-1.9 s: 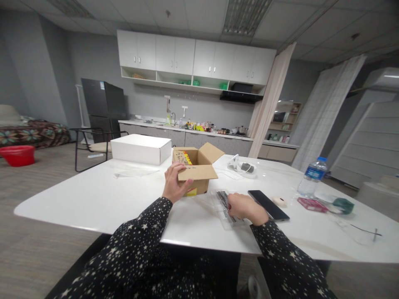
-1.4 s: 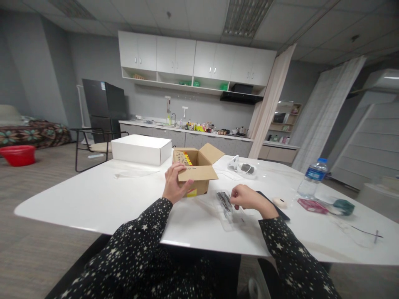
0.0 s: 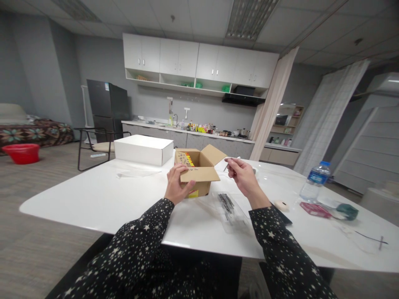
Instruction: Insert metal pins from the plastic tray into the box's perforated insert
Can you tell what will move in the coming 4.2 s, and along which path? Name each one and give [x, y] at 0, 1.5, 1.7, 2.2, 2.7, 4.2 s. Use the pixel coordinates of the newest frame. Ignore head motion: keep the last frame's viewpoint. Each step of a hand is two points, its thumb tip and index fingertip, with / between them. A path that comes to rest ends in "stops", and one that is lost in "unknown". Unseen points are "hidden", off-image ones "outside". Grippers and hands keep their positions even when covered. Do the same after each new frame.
thin metal pin: [226, 167] [200, 165] stops
right hand: [227, 161]/[225, 161] [202, 156]/[201, 158] [203, 157]/[201, 158] [204, 158]/[199, 160] stops

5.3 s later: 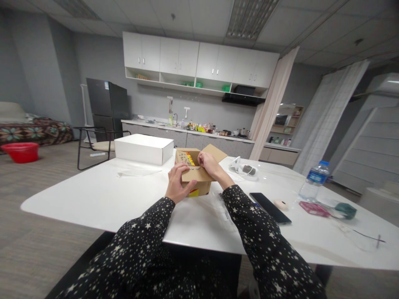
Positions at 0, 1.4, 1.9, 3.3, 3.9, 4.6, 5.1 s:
thin metal pin: hidden hidden hidden hidden [226, 196] [231, 178] [227, 166]
right hand: [201, 157]/[200, 163] [202, 165]/[198, 165] [206, 169]/[199, 170] [229, 205]/[225, 203] [228, 195]/[228, 197] [234, 178]/[235, 177] [228, 161]/[227, 160]

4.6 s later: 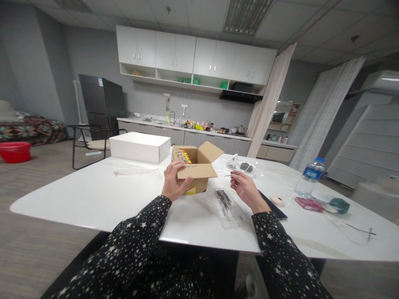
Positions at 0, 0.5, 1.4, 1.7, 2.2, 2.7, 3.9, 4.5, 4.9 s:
thin metal pin: [228, 175] [224, 164] [203, 158] [200, 159] [200, 158] [200, 157] [199, 158] stops
right hand: [231, 176]/[232, 174] [225, 158]/[224, 157] [199, 152]/[201, 153] [196, 155]/[199, 154] [198, 155]/[200, 154] [202, 153]/[202, 154] [199, 153]/[200, 155] [196, 155]/[197, 157] [200, 155]/[199, 157]

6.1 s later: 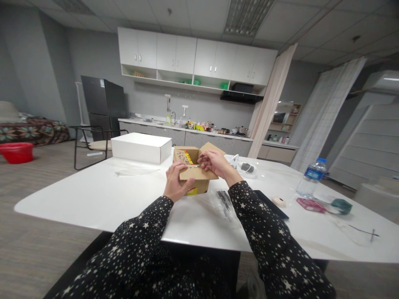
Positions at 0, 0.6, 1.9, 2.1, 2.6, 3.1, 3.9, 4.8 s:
right hand: [201, 155]/[201, 156] [201, 156]/[201, 157] [200, 156]/[200, 157] [201, 156]/[200, 158] [200, 160]/[199, 163] [199, 166]/[197, 162] [196, 166]/[199, 164] [203, 161]/[203, 161]

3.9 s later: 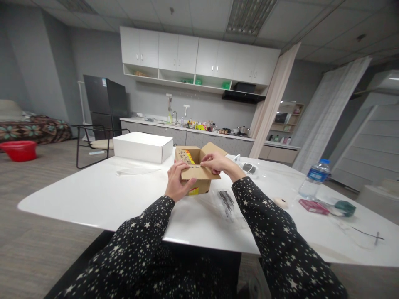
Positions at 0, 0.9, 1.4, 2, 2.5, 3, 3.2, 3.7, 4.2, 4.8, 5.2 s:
right hand: [198, 166]/[201, 164] [205, 161]/[205, 161] [229, 183]/[227, 184] [231, 204]/[224, 198] [231, 207]/[226, 200] [231, 200]/[228, 198] [232, 199]/[230, 196] [231, 199]/[227, 198] [228, 198]/[223, 194] [228, 196]/[223, 193] [228, 195]/[224, 196]

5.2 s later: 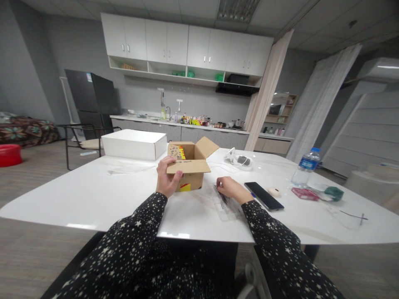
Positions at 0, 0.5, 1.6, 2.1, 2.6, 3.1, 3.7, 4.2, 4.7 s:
thin metal pin: [219, 189] [219, 188] [226, 172] [223, 170] [209, 155] [195, 150] [194, 150] [196, 149] [198, 151]
right hand: [221, 188]/[218, 189] [221, 187]/[219, 190] [223, 177]/[223, 170] [223, 171]/[223, 168] [207, 157]/[210, 150] [193, 153]/[195, 147] [194, 154]/[194, 148] [196, 153]/[196, 149] [198, 153]/[198, 151]

